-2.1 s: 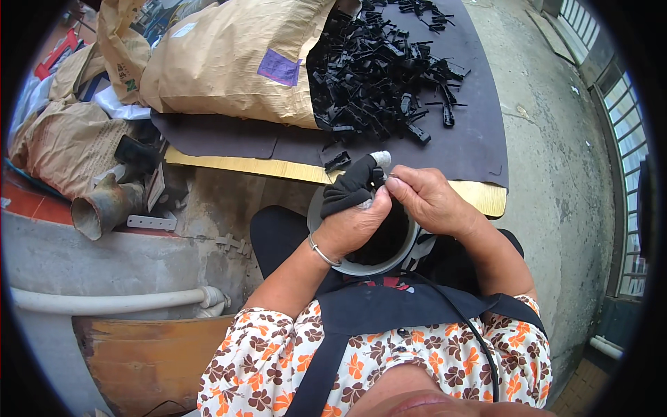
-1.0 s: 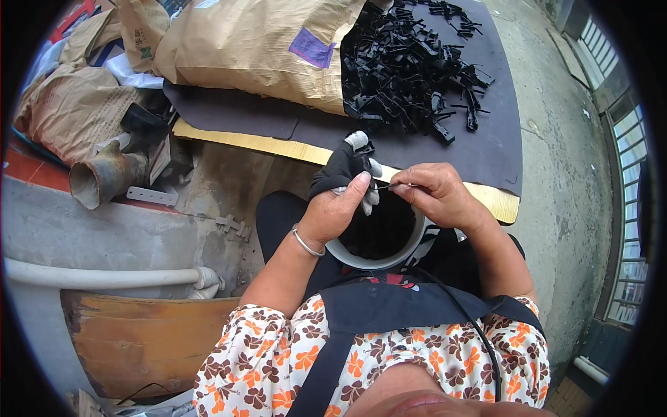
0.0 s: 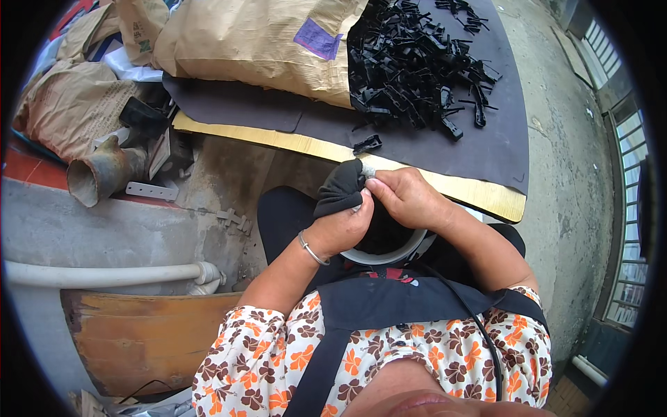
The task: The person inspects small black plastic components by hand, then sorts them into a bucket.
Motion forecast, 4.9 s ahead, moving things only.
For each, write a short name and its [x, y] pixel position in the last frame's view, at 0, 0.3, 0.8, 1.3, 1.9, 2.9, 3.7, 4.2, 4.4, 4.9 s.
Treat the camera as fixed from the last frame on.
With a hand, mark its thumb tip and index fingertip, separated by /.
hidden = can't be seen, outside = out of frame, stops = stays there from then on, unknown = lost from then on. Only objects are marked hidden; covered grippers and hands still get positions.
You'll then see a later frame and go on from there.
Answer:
small metal trimming tool: [384, 164] [381, 157] [388, 161] [382, 162] [380, 160] hidden [431, 149] [398, 196] [406, 160] [395, 163]
black plastic component: [367, 144] [366, 143] [362, 155] [368, 166] [371, 166] hidden hidden hidden hidden hidden
black plastic component: hidden hidden hidden hidden hidden hidden [423, 147] [395, 183] [388, 171] [387, 166]
left hand: [368, 194]/[370, 190] [366, 186]/[365, 163] [369, 164]/[365, 134] [375, 176]/[377, 148] [379, 177]/[376, 147] [386, 176]/[389, 167] [380, 158]/[383, 134] [392, 168]/[397, 150] [396, 175]/[402, 151] [392, 175]/[394, 150]
right hand: [369, 186]/[375, 193] [377, 160]/[383, 148] [382, 175]/[378, 145] [380, 166]/[389, 171] [378, 167]/[384, 177] [386, 168]/[394, 178] [428, 159]/[440, 149] [389, 195]/[398, 177] [396, 163]/[410, 165] [395, 165]/[405, 175]

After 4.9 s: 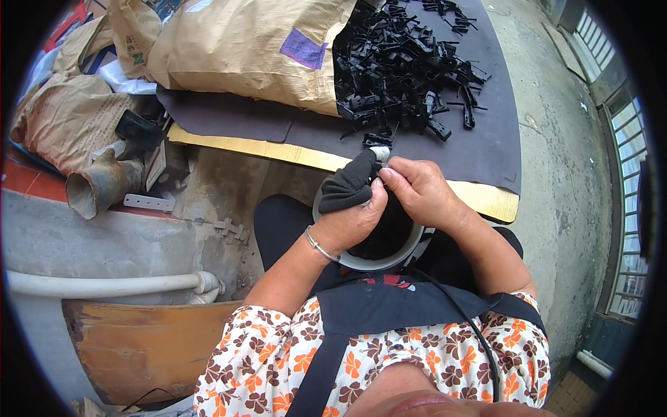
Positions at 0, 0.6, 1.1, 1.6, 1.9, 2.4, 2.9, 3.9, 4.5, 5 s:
small metal trimming tool: [384, 168] [387, 162] [397, 175] [397, 162] [397, 155] [383, 184] [394, 202] [386, 164] [388, 184] [407, 175]
black plastic component: [377, 141] [377, 141] [377, 141] [377, 141] [381, 142] [374, 153] [388, 162] [380, 171] [369, 163] [379, 173]
left hand: [381, 179]/[383, 155] [386, 179]/[384, 151] [378, 180]/[385, 160] [381, 182]/[384, 171] [374, 183]/[368, 165] [375, 169]/[363, 141] [383, 171]/[380, 150] [383, 181]/[385, 155] [371, 172]/[372, 153] [378, 184]/[385, 161]
right hand: [384, 170]/[394, 179] [387, 169]/[394, 179] [390, 177]/[393, 175] [381, 176]/[385, 184] [394, 158]/[395, 150] [399, 182]/[390, 170] [393, 192]/[393, 185] [387, 172]/[394, 179] [393, 192]/[392, 181] [396, 180]/[397, 173]

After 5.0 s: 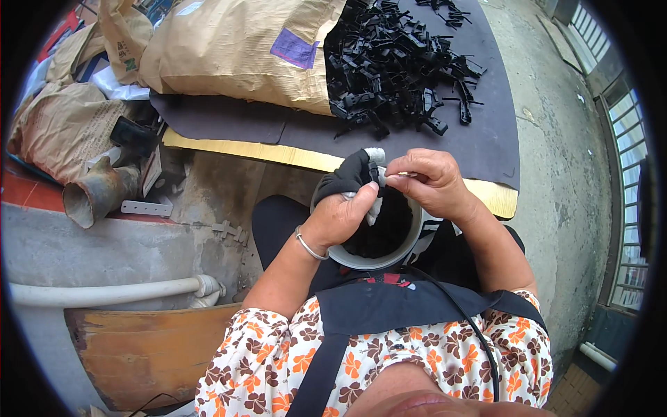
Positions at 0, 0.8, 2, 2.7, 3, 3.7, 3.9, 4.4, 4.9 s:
small metal trimming tool: [402, 174] hidden [396, 166] [387, 165] [397, 174] [422, 157] [430, 152] [447, 139] [402, 186]
black plastic component: [428, 101] [428, 101] [378, 173] [375, 174] [359, 158] hidden hidden hidden hidden
black plastic component: [436, 125] [436, 125] [436, 125] [436, 125] [436, 125] [436, 125] [436, 125] [431, 135] [382, 175]
left hand: [373, 184]/[379, 160] [371, 188]/[378, 179] [386, 182]/[388, 154] [384, 179]/[380, 151] [367, 166]/[366, 140] [384, 180]/[391, 165] [383, 187]/[384, 171] [372, 157]/[383, 154] [383, 173]/[384, 151]
right hand: [391, 180]/[392, 172] [375, 180]/[386, 189] [389, 168]/[400, 175] [388, 172]/[395, 181] [398, 179]/[394, 171] [386, 175]/[391, 185] [389, 175]/[399, 183] [440, 148]/[443, 131] [400, 194]/[390, 169]

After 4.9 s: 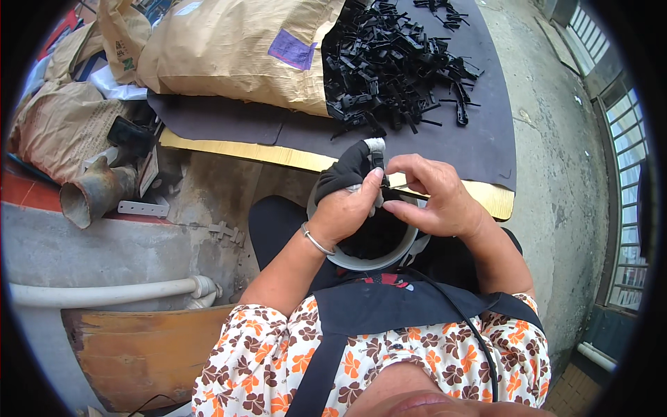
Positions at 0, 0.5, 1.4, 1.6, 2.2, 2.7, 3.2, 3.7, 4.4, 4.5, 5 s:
small metal trimming tool: [399, 187] [388, 173] [397, 180] [393, 177] [388, 176] [398, 147] [406, 123] hidden hidden hidden hidden
black plastic component: [379, 175] [379, 171] [355, 157] [353, 157] [377, 175] hidden hidden hidden hidden hidden hidden
left hand: [380, 173]/[381, 151] [381, 179]/[381, 155] [363, 164]/[363, 135] [362, 165]/[364, 140] [380, 191]/[389, 183] [376, 186]/[379, 177] [343, 158]/[348, 144] [359, 162]/[356, 133] [329, 134]/[335, 126] [324, 130]/[329, 119] [356, 166]/[356, 138]
right hand: [397, 195]/[388, 169] [389, 176]/[398, 181] [397, 183]/[393, 175] [396, 182]/[392, 176] [390, 181]/[400, 183] [375, 174]/[387, 181] [412, 135]/[417, 137] [371, 186]/[380, 182] [363, 142]/[359, 141] [363, 142]/[359, 146] [360, 158]/[357, 169]

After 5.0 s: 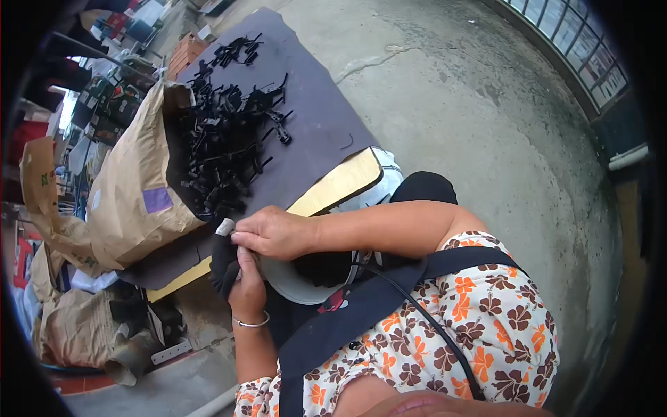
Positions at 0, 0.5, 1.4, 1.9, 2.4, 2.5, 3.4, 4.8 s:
small metal trimming tool: hidden [252, 235] [264, 241] [265, 233] [268, 232] [268, 232] [273, 232] hidden
black plastic component: hidden [248, 245] [230, 252] [262, 248] [258, 247] hidden hidden hidden
left hand: [241, 245]/[229, 225] [254, 247]/[238, 228] [233, 256]/[227, 236] [273, 252]/[275, 240] [264, 251]/[262, 238] [261, 250]/[259, 237] [267, 254]/[250, 228] [264, 244]/[251, 226]
right hand: [234, 240]/[247, 243] [252, 240]/[270, 243] [266, 243]/[260, 242] [260, 245]/[271, 239] [258, 246]/[272, 243] [257, 246]/[270, 243] [276, 244]/[268, 229] [262, 237]/[272, 236]

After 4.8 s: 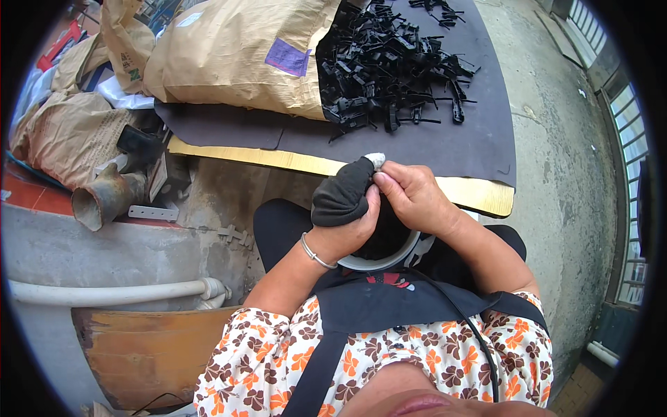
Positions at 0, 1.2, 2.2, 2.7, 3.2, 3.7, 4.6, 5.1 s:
small metal trimming tool: hidden [384, 177] [397, 144] [401, 130] [408, 145] [392, 149] [401, 154] [406, 156]
black plastic component: hidden hidden hidden [397, 131] [396, 146] [378, 154] [375, 152] [373, 151]
left hand: [375, 185]/[378, 160] [366, 182]/[372, 161] [363, 173]/[362, 155] [388, 129]/[406, 108] [382, 155]/[412, 122] [380, 162]/[387, 135] [390, 161]/[394, 137] [379, 159]/[382, 144]
right hand: [377, 177]/[383, 182] [379, 184]/[385, 185] [389, 130]/[405, 115] [405, 139]/[412, 136] [400, 155]/[401, 153] [386, 152]/[401, 151] [394, 152]/[403, 161] [401, 160]/[401, 155]

